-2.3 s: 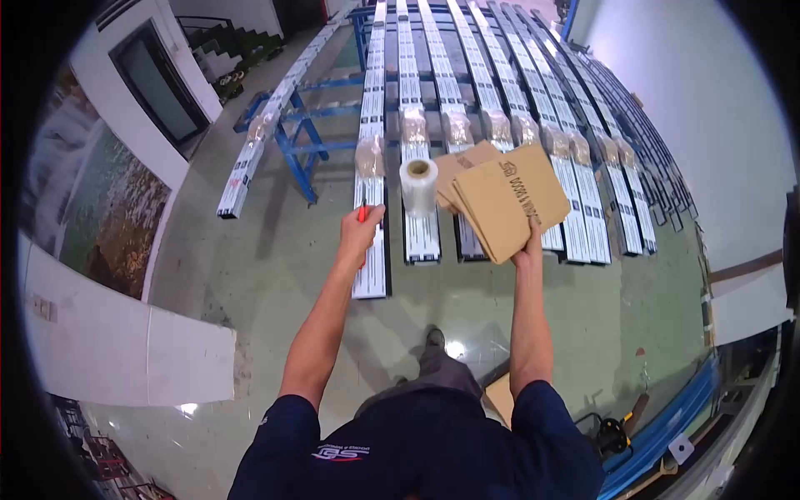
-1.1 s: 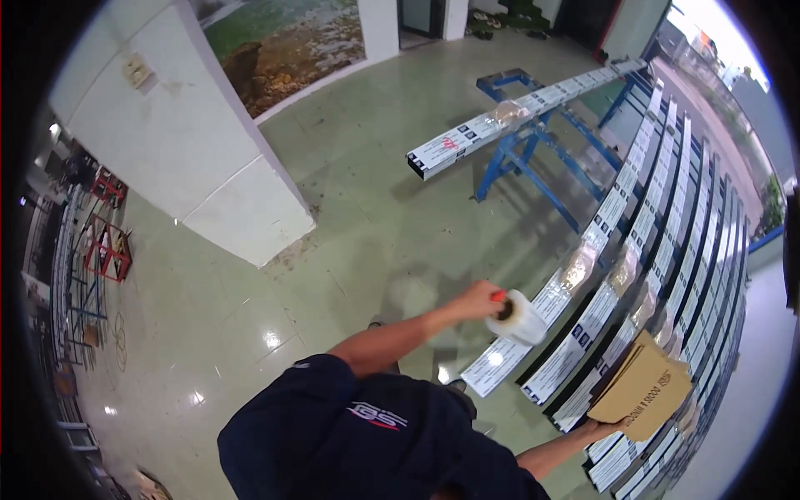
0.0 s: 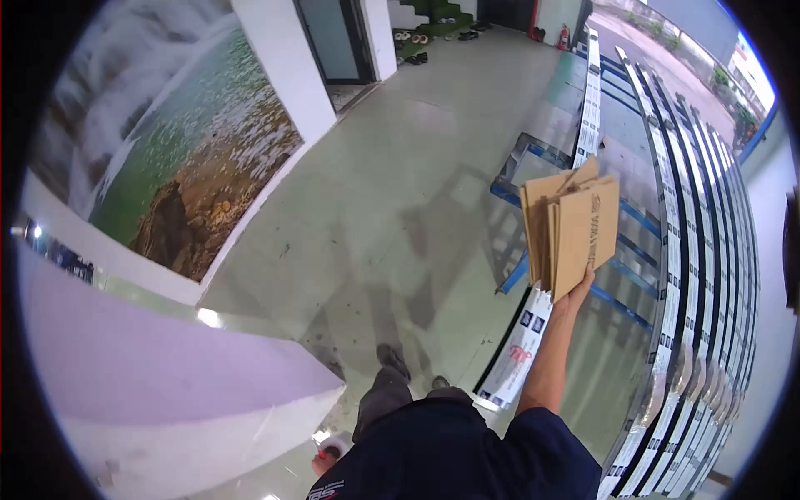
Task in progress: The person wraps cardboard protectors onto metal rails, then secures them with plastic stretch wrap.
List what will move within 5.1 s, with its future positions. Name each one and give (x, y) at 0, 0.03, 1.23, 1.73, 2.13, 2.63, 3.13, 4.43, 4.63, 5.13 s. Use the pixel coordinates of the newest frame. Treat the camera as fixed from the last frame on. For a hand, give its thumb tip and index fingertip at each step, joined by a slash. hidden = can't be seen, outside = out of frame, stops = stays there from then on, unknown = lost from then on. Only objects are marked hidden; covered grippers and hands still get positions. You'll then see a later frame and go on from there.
roll of clear stretch wrap: (335, 447) (330, 435) (368, 148) (419, 73) (456, 72) (490, 57) (511, 42) (544, 26) (552, 28) (579, 31)
red utility knife: hidden hidden hidden (404, 77) (442, 72) (479, 56) (499, 42) hidden hidden hidden
thick stack of cardboard sheets: (572, 231) (567, 221) (568, 77) (587, 93) (600, 75) (614, 63) (616, 56) (625, 48) (626, 46) (616, 45)
left hand: (318, 444)/(314, 448) (313, 435)/(310, 438) (361, 140)/(358, 145) (408, 76)/(405, 80) (446, 72)/(443, 75) (483, 56)/(480, 59) (503, 42)/(502, 44) (538, 23)/(536, 23) (548, 25)/(546, 25) (577, 29)/(575, 30)
right hand: (592, 266)/(582, 252) (586, 256)/(576, 244) (570, 88)/(569, 89) (581, 96)/(585, 101) (597, 77)/(599, 80) (608, 62)/(612, 67) (613, 55)/(616, 60) (621, 45)/(623, 49) (621, 43)/(624, 47) (609, 39)/(611, 44)

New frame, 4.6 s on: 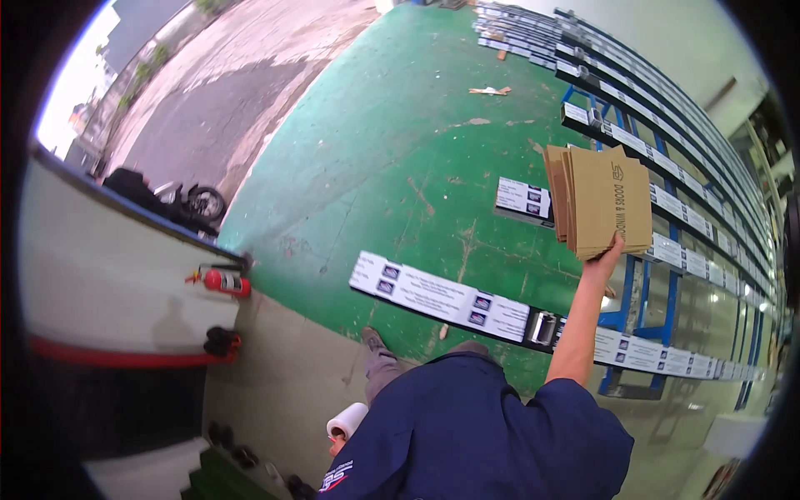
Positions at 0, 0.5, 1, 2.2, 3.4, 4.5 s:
roll of clear stretch wrap: (348, 421) (256, 281) (276, 231) (514, 69) (568, 38) (635, 128)
red utility knife: hidden hidden hidden (502, 51) (562, 22) (646, 127)
thick stack of cardboard sheets: (600, 200) (552, 219) (532, 214) (628, 117) (612, 68) (617, 67)
left hand: (325, 426)/(327, 432) (247, 282)/(248, 289) (270, 216)/(259, 220) (504, 56)/(502, 61) (562, 26)/(558, 28) (641, 127)/(638, 127)
right hand: (619, 233)/(610, 219) (564, 267)/(563, 258) (530, 276)/(535, 275) (631, 174)/(631, 175) (628, 95)/(638, 99) (605, 133)/(609, 146)

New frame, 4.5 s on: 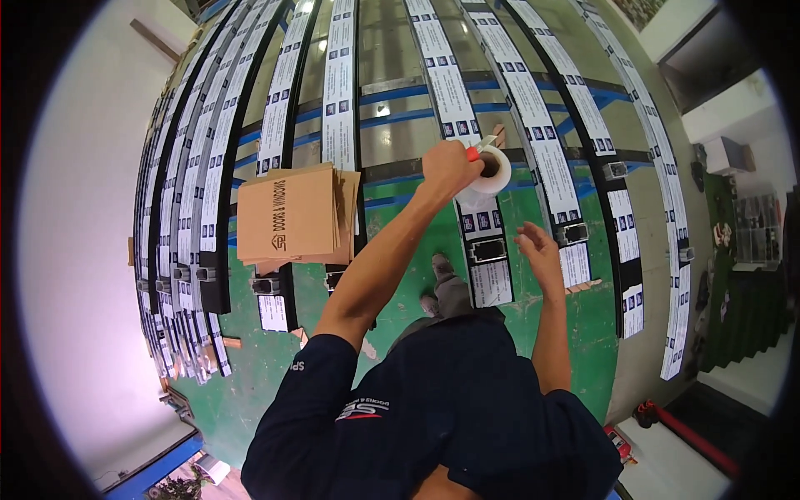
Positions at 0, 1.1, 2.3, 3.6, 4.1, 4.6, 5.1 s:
red utility knife: (475, 151) (334, 137) (343, 143) stops
thin stack of cardboard sheets: hidden hidden hidden (598, 261) (584, 224) (508, 148) (536, 150)
single printed cardboard sheet: hidden (286, 214) (297, 223) (622, 264) (630, 227) (656, 268) (673, 298)
left hand: (477, 162)/(457, 164) (307, 242)/(316, 253) (314, 254)/(315, 252) (583, 293)/(581, 282) (577, 255)/(579, 247) (504, 168)/(497, 170) (628, 290)/(628, 280)
right hand: (522, 238)/(524, 224) (338, 146)/(339, 136) (322, 204)/(325, 183) (638, 299)/(636, 292) (658, 265)/(652, 260) (659, 307)/(656, 301) (664, 331)/(663, 326)

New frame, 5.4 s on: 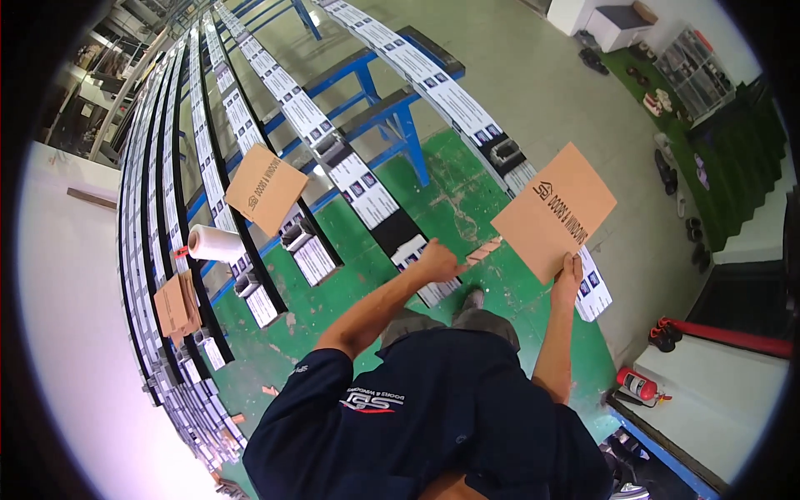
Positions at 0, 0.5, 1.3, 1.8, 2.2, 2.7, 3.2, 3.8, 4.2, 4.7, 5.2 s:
roll of clear stretch wrap: (216, 245) (216, 245) (216, 245) (216, 245) (216, 245) (216, 245) (216, 245) (216, 245) (216, 236) (220, 257) (285, 80)
single printed cardboard sheet: (554, 212) (537, 208) (519, 230) (550, 196) (578, 200) (568, 188) (540, 156) (551, 174) (547, 164) (554, 156) (530, 158)
left hand: (463, 271)/(444, 271) (437, 286)/(423, 289) (479, 209)/(489, 212) (524, 197)/(528, 189) (551, 189)/(557, 180) (556, 147)/(563, 151) (539, 124)/(544, 113) (433, 226)/(428, 217) (237, 220)/(220, 230) (206, 243)/(187, 250) (288, 86)/(273, 77)
right hand: (568, 256)/(564, 253) (562, 247)/(558, 238) (564, 229)/(564, 214) (585, 213)/(577, 200) (602, 213)/(597, 198) (601, 191)/(599, 180) (573, 172)/(572, 173) (574, 178)/(569, 175) (573, 167)/(570, 167) (580, 158)/(580, 156) (562, 162)/(561, 160)

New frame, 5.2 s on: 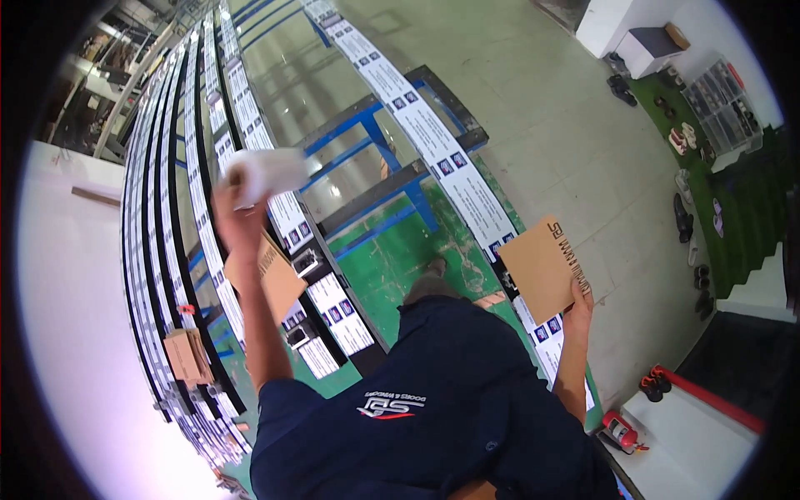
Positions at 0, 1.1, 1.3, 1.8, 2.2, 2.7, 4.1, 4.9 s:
roll of clear stretch wrap: (265, 176) (435, 130) stops
single printed cardboard sheet: (544, 269) (566, 302) (581, 288) (583, 302) (583, 254) (538, 288) (516, 271) (528, 277)
left hand: (268, 195)/(247, 186) (429, 409)/(435, 397) (456, 427)/(462, 414) (439, 428)/(444, 435) (443, 433)/(438, 436) (442, 272)/(457, 241) (494, 283)/(527, 257) (510, 297)/(534, 256)
right hand: (577, 282)/(576, 273) (586, 315)/(580, 307) (601, 305)/(594, 299) (601, 319)/(595, 311) (605, 270)/(597, 264) (571, 307)/(573, 298) (499, 291)/(533, 271) (512, 290)/(546, 270)

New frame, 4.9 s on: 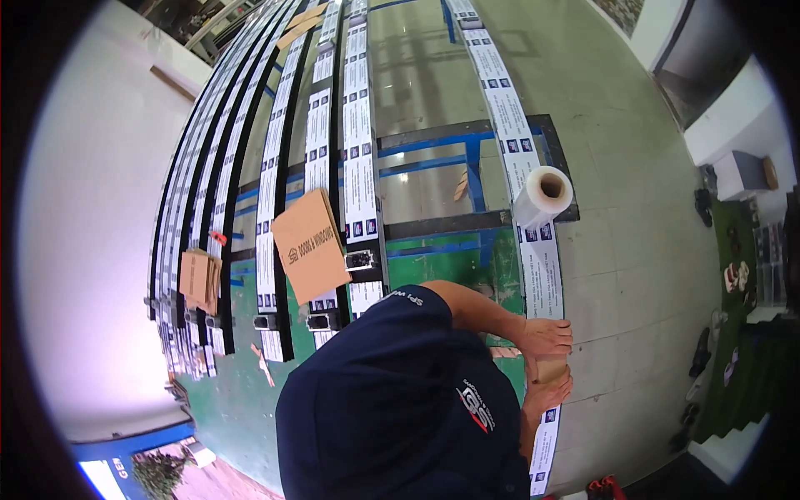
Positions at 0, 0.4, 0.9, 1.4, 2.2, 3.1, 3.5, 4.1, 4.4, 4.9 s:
thick stack of cardboard sheets: (199, 279) (199, 279) (199, 279) (199, 279) (199, 279) (199, 279) (199, 279) (195, 284) (215, 271) (197, 290)
single printed cardboard sheet: (550, 365) (550, 364) (546, 369) (544, 370) (548, 357) (536, 366) (541, 357) (429, 387) stops
left hand: (526, 376)/(565, 352) (533, 374)/(561, 348) (520, 370)/(561, 356) (522, 369)/(565, 357) (514, 324)/(528, 293) (416, 390)/(405, 370) (360, 393)/(348, 378) (195, 302)/(199, 314) (205, 284)/(212, 290) (192, 312)/(199, 302)
right hand: (530, 368)/(568, 366) (529, 366)/(569, 361) (532, 369)/(569, 364) (529, 373)/(571, 361) (543, 379)/(584, 358) (539, 366)/(574, 332) (539, 357)/(571, 323) (382, 334)/(395, 298) (224, 287)/(228, 257) (193, 294)/(201, 268)

